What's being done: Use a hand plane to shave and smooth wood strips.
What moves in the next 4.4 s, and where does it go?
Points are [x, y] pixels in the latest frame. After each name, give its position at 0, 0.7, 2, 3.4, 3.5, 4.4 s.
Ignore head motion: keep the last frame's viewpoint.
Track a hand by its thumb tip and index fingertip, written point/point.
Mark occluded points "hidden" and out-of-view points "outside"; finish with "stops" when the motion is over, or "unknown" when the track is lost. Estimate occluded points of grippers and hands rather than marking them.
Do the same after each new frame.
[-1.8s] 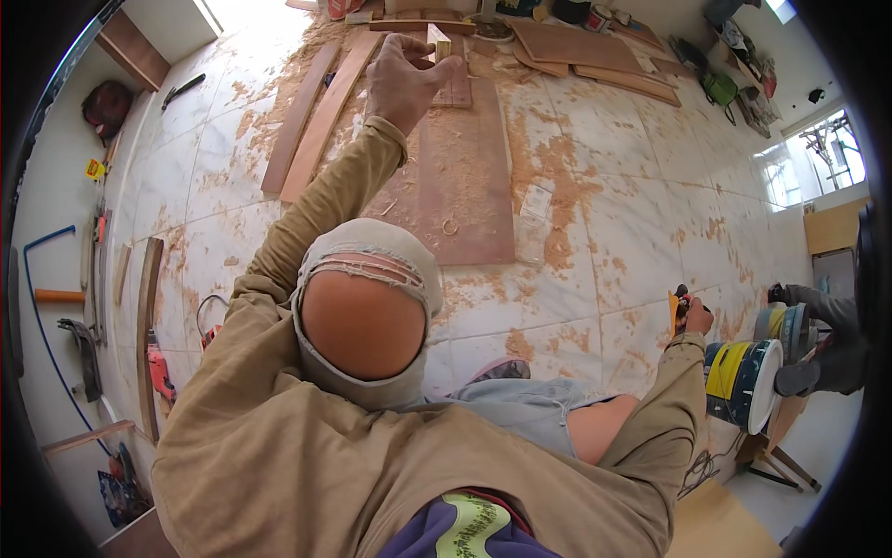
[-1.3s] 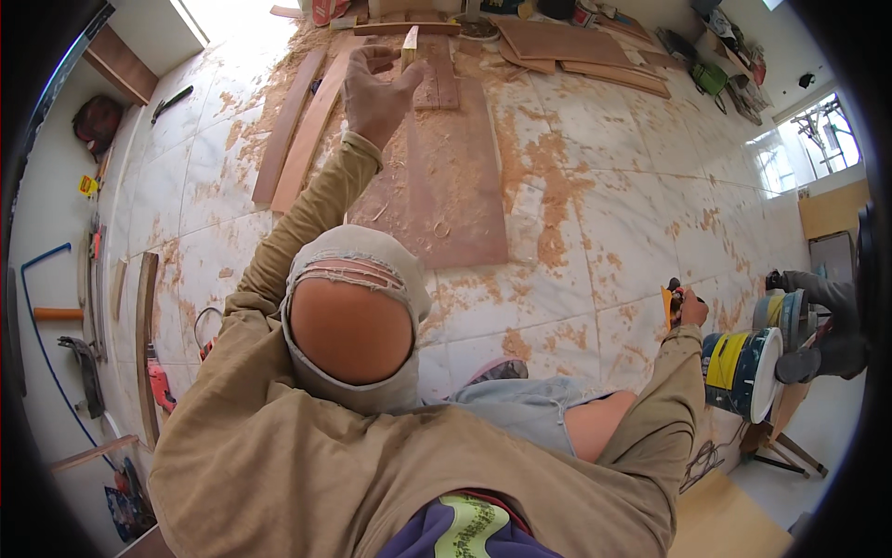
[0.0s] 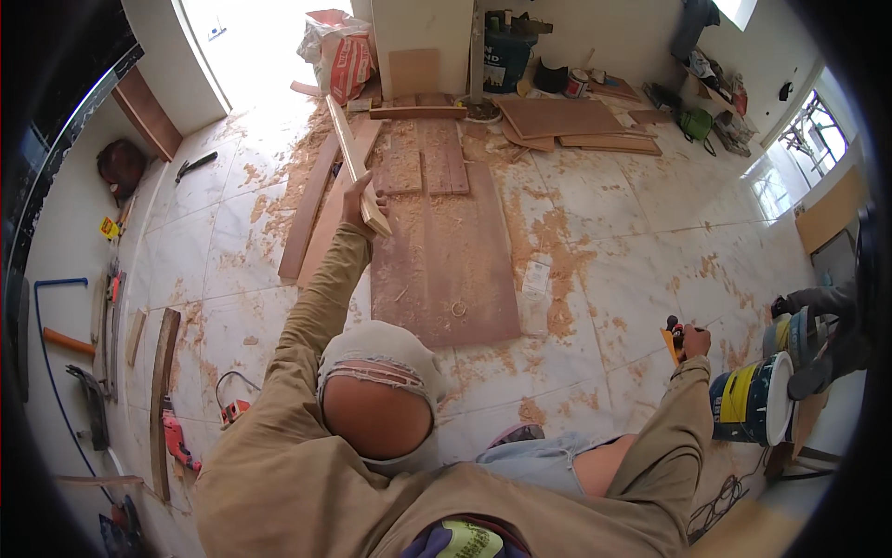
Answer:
pale plywood strip: [354, 162] [370, 174] [369, 158] [431, 206] [428, 203] [429, 216]
yellow hand plane: [675, 342] [664, 334] [663, 339] [660, 320] [644, 302] [440, 284]
left hand: [370, 175]/[373, 178] [360, 161]/[382, 175] [367, 153]/[373, 156] [447, 253]/[429, 240] [445, 252]/[429, 240] [440, 299]/[424, 246]
right hand: [688, 325]/[685, 336] [678, 316]/[677, 328] [676, 320]/[675, 333] [668, 307]/[670, 315] [655, 294]/[658, 303] [447, 303]/[448, 314]

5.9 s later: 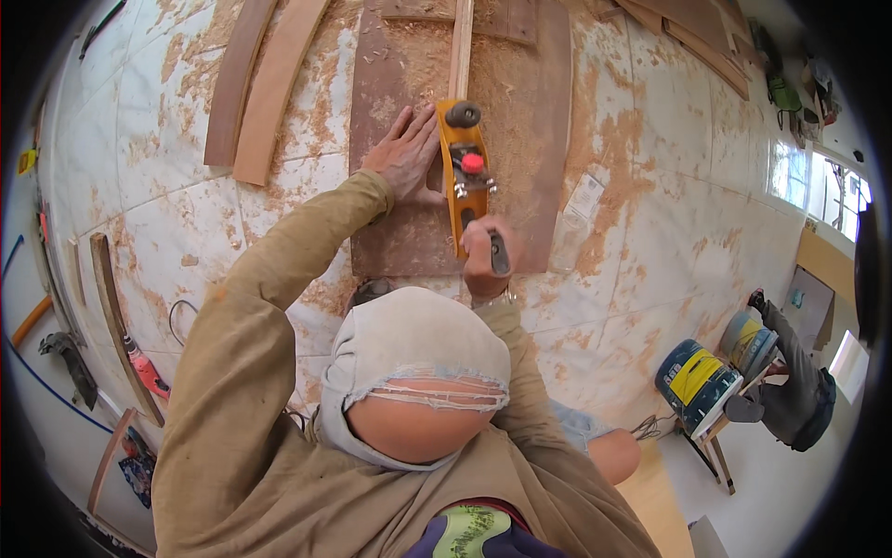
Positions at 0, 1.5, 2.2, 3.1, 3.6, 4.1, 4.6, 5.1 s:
pale plywood strip: [461, 59] [462, 33] [462, 36] [462, 30] [459, 34] [457, 34] [462, 28] [464, 27]
yellow hand plane: [467, 176] [462, 234] [468, 176] [478, 167] outside [477, 20] [492, 44] [480, 16]
right hand: [475, 219]/[475, 231] [462, 285]/[463, 298] [469, 219]/[469, 232] [476, 210]/[475, 223] outside [483, 42]/[481, 57] [492, 57]/[490, 72] [484, 33]/[483, 47]

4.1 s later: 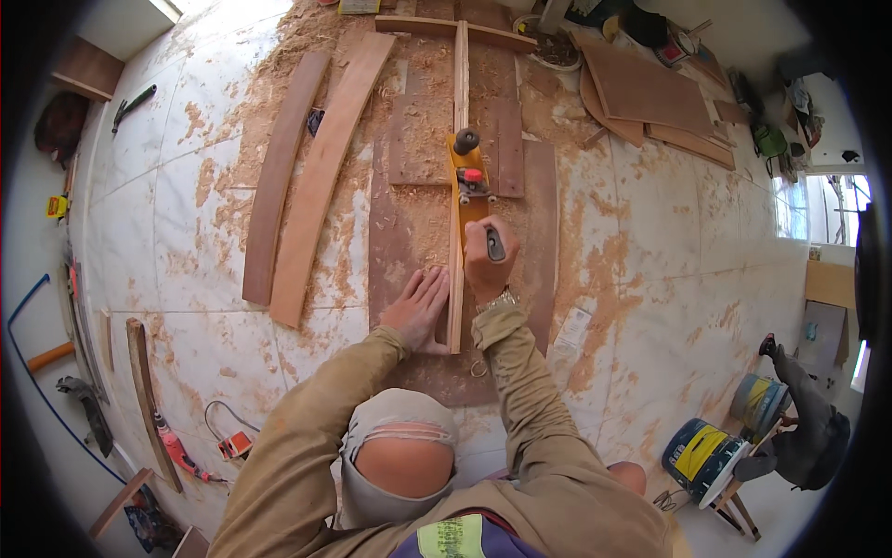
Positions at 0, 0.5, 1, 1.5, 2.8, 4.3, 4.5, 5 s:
pale plywood strip: [456, 188] [459, 182] [461, 183] [462, 185] [442, 298] [422, 287] [424, 278] [446, 304]
yellow hand plane: [470, 188] [485, 205] [473, 179] [546, 180] [520, 350] stops
right hand: [475, 215]/[474, 227] [484, 221]/[484, 235] [476, 200]/[476, 213] [560, 188]/[559, 198] [463, 384]/[454, 376] [453, 457]/[455, 444] [457, 449]/[460, 438] [476, 411]/[473, 407]

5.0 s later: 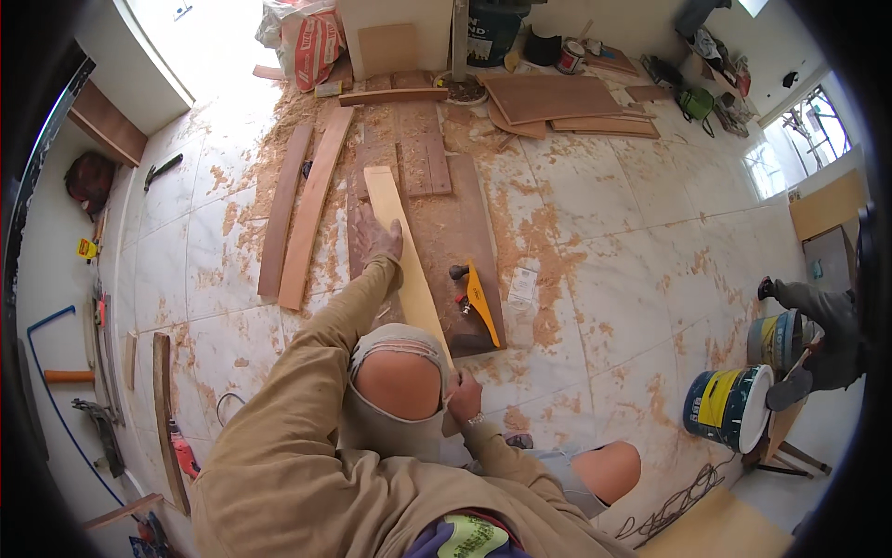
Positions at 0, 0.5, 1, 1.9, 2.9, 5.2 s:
pale plywood strip: [410, 279] [428, 176] [586, 183] [525, 189] [616, 191] [515, 155]
left hand: [399, 223]/[378, 206] [357, 70]/[359, 71] [532, 227]/[528, 221] [502, 156]/[510, 164] [591, 249]/[602, 236] [497, 123]/[512, 136]
right hand: [452, 371]/[452, 375] [514, 293]/[512, 302] [582, 212]/[556, 220] [550, 217]/[524, 210] [610, 198]/[591, 205] [530, 242]/[549, 196]

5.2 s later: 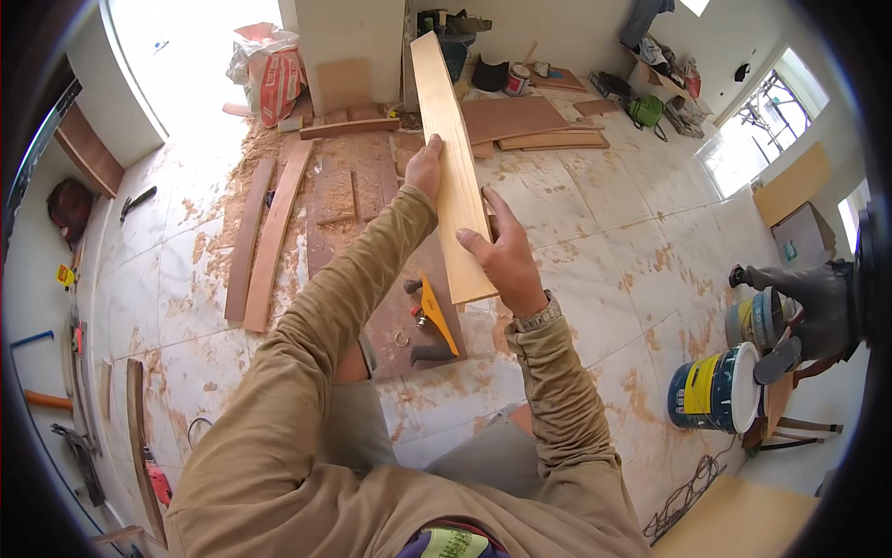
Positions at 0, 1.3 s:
pale plywood strip: [450, 160] [380, 290]
left hand: [435, 137]/[451, 149] [385, 227]/[374, 232]
right hand: [463, 232]/[481, 191] [419, 429]/[426, 382]

